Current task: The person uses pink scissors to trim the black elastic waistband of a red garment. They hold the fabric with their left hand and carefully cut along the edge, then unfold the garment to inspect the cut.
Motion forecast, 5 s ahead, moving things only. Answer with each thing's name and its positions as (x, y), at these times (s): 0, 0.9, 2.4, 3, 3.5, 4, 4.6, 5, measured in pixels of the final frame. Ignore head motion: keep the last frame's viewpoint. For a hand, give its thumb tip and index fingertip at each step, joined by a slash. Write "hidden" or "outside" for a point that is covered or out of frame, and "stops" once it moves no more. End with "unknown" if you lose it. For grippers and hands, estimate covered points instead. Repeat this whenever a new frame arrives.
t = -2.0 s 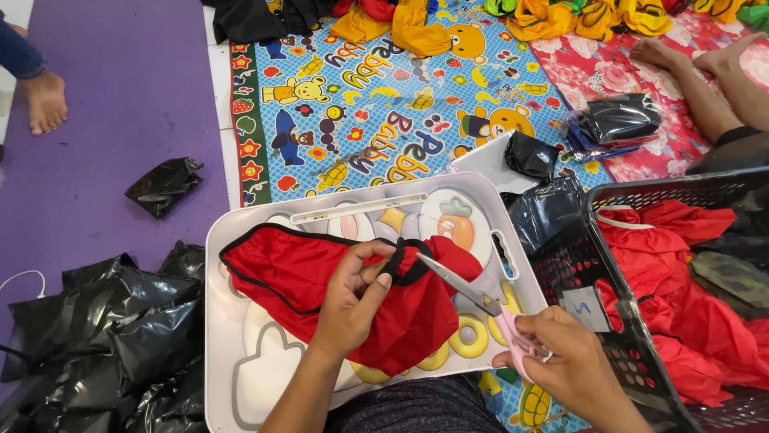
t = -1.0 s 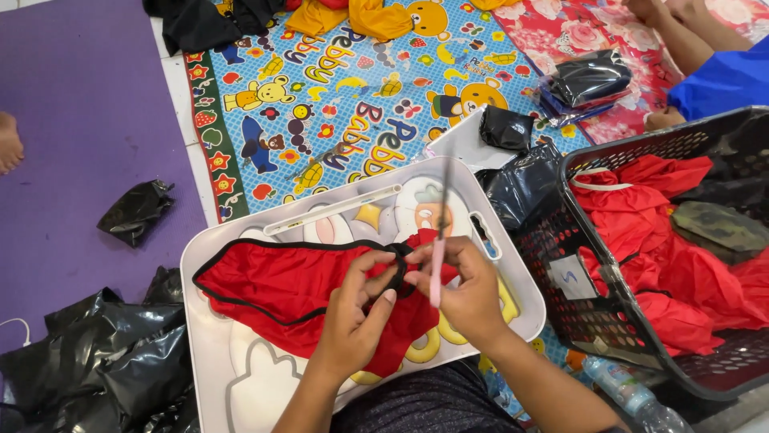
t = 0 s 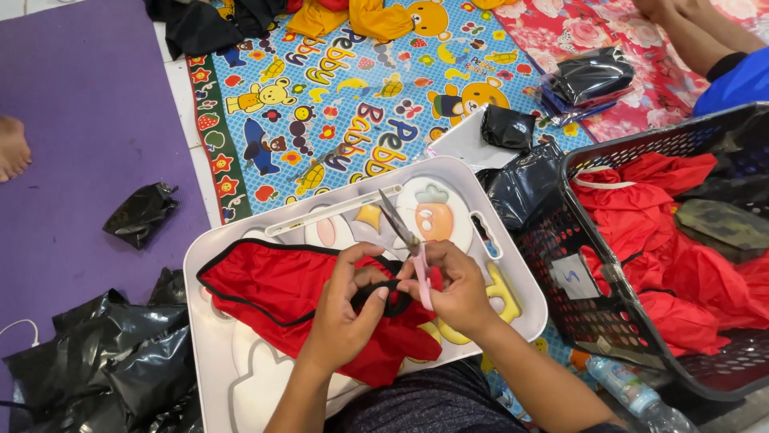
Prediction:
pink-handled scissors: (415, 247) (447, 211) (451, 292) (464, 245) (466, 222) (438, 215) (447, 217) (446, 276)
red garment with black elastic trim: (322, 301) (314, 290) (304, 309) (308, 306) (322, 301) (338, 319) (343, 319) (335, 319)
left hand: (380, 297)/(381, 250) (378, 289)/(372, 304) (349, 289)/(340, 301) (370, 286)/(335, 311) (351, 284)/(340, 281) (346, 295)/(364, 287) (367, 280)/(354, 258) (349, 271)/(342, 252)
right hand: (404, 289)/(415, 264) (411, 273)/(422, 251) (488, 329)/(490, 305) (440, 302)/(456, 270) (438, 277)/(456, 255) (433, 278)/(436, 256) (438, 289)/(446, 263) (477, 327)/(476, 294)

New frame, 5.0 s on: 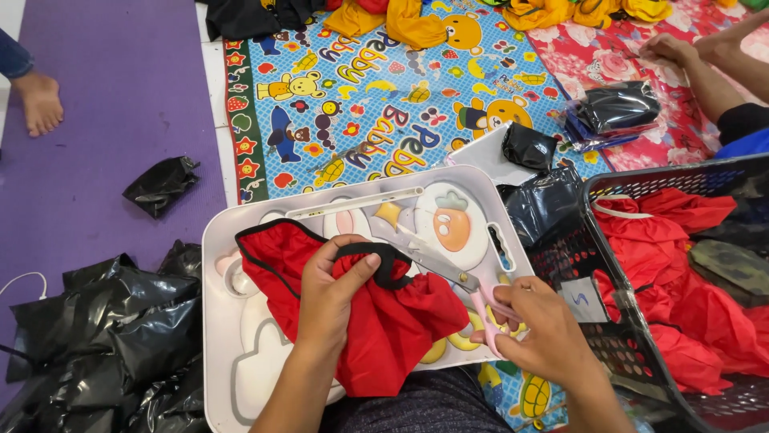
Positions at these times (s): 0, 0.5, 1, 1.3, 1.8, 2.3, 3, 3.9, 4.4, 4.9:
pink-handled scissors: (465, 280) (457, 280) (454, 282) (457, 275) (463, 282) (485, 266) (453, 211) (566, 226) (552, 229) (504, 219)
red garment with black elastic trim: (354, 307) (353, 307) (354, 304) (354, 306) (352, 307) (351, 305) (346, 285) (395, 290) (394, 289) (379, 277)
left hand: (374, 262)/(369, 242) (379, 270)/(377, 251) (379, 268)/(371, 256) (374, 268)/(367, 256) (368, 266)/(364, 248) (370, 269)/(366, 250) (405, 290)/(409, 297) (306, 295)/(309, 303) (346, 304)/(377, 317) (393, 256)/(395, 250)
right hand: (491, 334)/(493, 301) (491, 323)/(493, 299) (491, 324)/(488, 300) (490, 319)/(488, 296) (493, 323)/(497, 300) (507, 311)/(509, 289) (428, 275)/(437, 257) (515, 266)/(532, 254) (494, 272)/(513, 262) (463, 270)/(471, 258)

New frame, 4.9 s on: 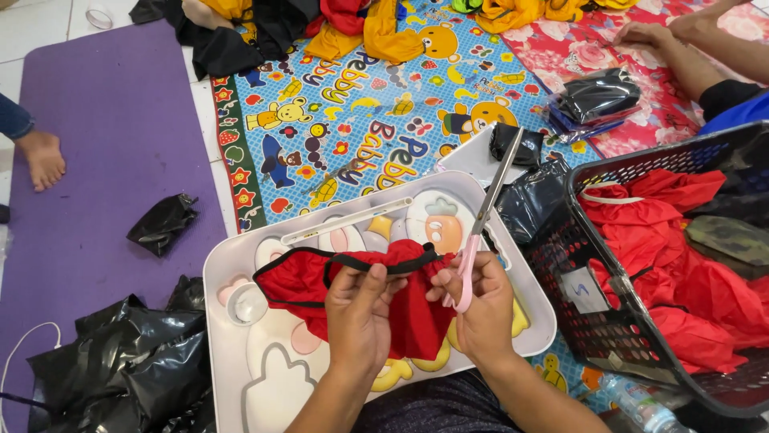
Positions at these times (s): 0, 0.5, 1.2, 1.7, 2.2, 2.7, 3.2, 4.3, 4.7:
pink-handled scissors: (481, 223) (470, 263) (442, 282) (449, 281) (460, 283) (456, 292) (445, 296) (502, 224) (497, 219)
red garment with black elastic trim: (367, 291) (341, 279) (331, 298) (329, 303) (331, 306) (329, 306) (328, 304) (361, 304) (360, 305)
left hand: (376, 269)/(378, 263) (327, 260)/(310, 239) (327, 272)/(309, 250) (336, 278)/(318, 257) (327, 279)/(321, 264) (336, 284)/(330, 267) (345, 287)/(336, 267) (251, 295)/(277, 281) (236, 310)/(268, 276)
right hand: (447, 275)/(455, 263) (470, 314)/(479, 292) (472, 319)/(478, 296) (490, 312)/(488, 290) (484, 317)/(495, 304) (494, 322)/(495, 302) (476, 331)/(480, 309) (481, 287)/(493, 259) (480, 279)/(491, 254)

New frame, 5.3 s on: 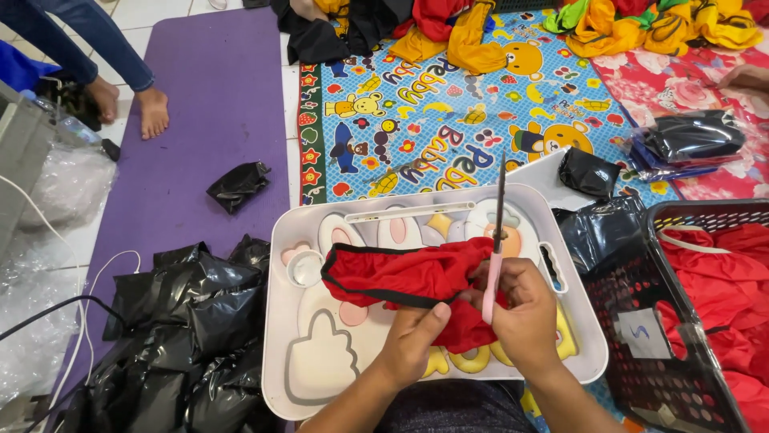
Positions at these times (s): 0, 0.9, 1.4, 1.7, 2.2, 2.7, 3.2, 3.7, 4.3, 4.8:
pink-handled scissors: (497, 238) (561, 235) (521, 235) (616, 221) (653, 212) (659, 227) (601, 206) (583, 285) (562, 297) (561, 290)
red garment with black elastic trim: (421, 283) (417, 289) (438, 293) (471, 288) (504, 283) (473, 289) (410, 279) (328, 264) (367, 231) (353, 246)
left hand: (442, 309)/(462, 288) (329, 283)/(373, 243) (469, 329)/(485, 302) (452, 339)/(469, 330) (446, 279)/(444, 277) (382, 267)/(382, 289) (325, 202)/(323, 181) (166, 200)/(191, 182) (322, 203)/(336, 155) (336, 182)/(352, 162)
right hand: (468, 301)/(489, 272) (515, 291)/(534, 271) (482, 293)/(492, 269) (543, 265)/(563, 244) (581, 241)/(601, 237) (572, 266)/(593, 253) (566, 263)/(570, 240) (585, 319)/(602, 312) (570, 330)/(584, 332) (571, 339)/(587, 331)

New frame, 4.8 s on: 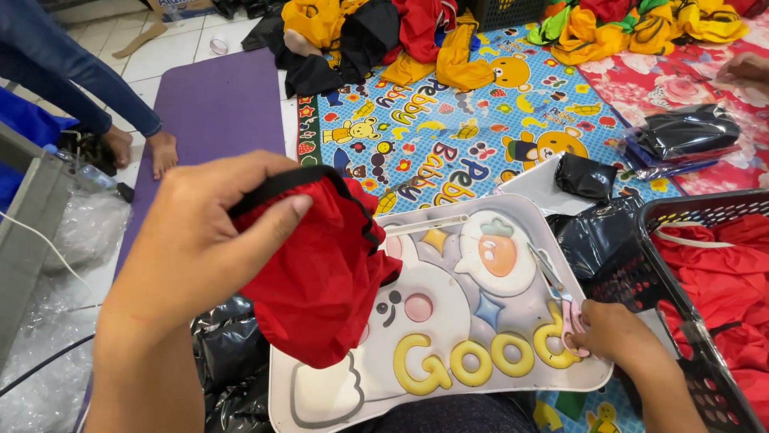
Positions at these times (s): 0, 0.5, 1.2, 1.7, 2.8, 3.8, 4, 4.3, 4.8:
red garment with black elastic trim: (315, 265) (326, 243) (261, 274) (222, 250) (368, 263) (409, 312) (399, 303) (389, 247) (362, 255)
left hand: (293, 208)/(308, 188) (244, 302)/(286, 138) (143, 168)/(201, 133) (30, 193)/(55, 176) (236, 260)/(238, 211) (349, 264)/(358, 225) (343, 229)/(360, 191) (280, 177)/(282, 159) (267, 165)/(266, 132)
right hand: (575, 342)/(591, 333) (453, 291)/(451, 262) (411, 330)/(405, 307) (364, 328)/(366, 279) (476, 320)/(482, 266) (400, 270)/(392, 228) (405, 251)/(400, 246) (457, 220)/(465, 215) (428, 294)/(428, 260)

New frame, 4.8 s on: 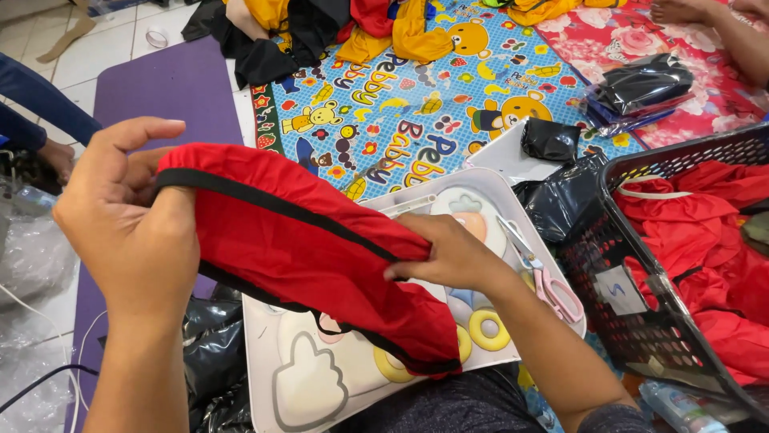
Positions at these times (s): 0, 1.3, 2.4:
red garment with black elastic trim: (312, 250) (292, 246) (423, 336)
left hand: (183, 168)/(172, 131) (68, 211)/(82, 193) (332, 318)/(346, 287)
right hand: (392, 279)/(389, 245) (484, 203)/(484, 181) (499, 321)/(459, 295)

